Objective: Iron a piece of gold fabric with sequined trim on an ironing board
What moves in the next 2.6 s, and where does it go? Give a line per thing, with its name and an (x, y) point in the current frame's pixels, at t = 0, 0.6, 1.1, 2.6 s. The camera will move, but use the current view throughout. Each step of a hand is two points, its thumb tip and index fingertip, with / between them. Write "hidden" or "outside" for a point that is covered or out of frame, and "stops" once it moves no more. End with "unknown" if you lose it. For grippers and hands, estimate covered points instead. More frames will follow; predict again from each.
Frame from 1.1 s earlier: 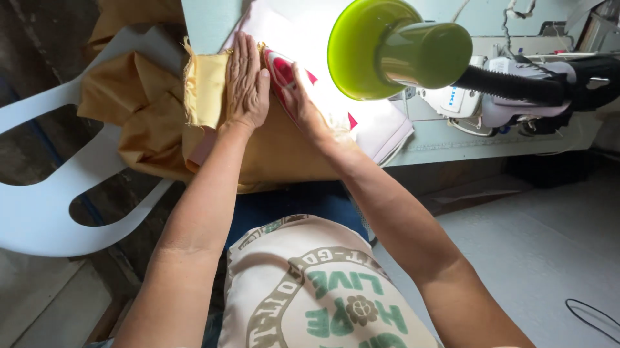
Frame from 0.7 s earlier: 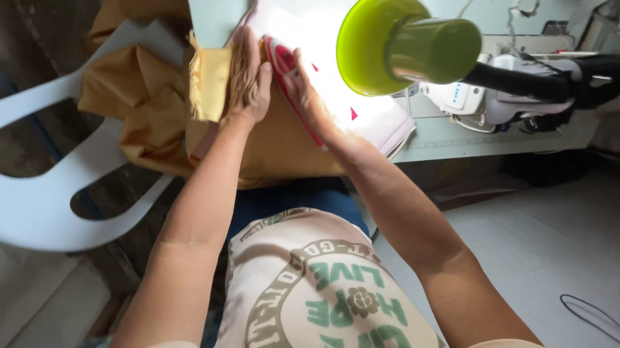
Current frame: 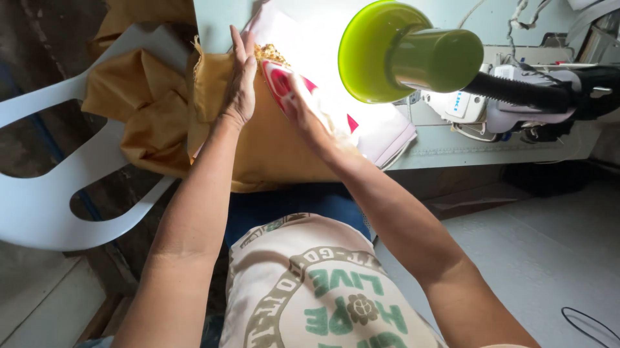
pink and white iron: (302, 102) (347, 156) (320, 103) (495, 165)
gold fabric with sequined trim: (260, 133) (271, 127) (267, 130) (272, 135)
left hand: (251, 56)/(239, 27) (294, 76)/(260, 37) (277, 66)/(260, 35) (271, 80)/(252, 55)
right hand: (322, 112)/(305, 92) (337, 155)/(347, 130) (303, 106)/(315, 83) (489, 170)/(516, 178)

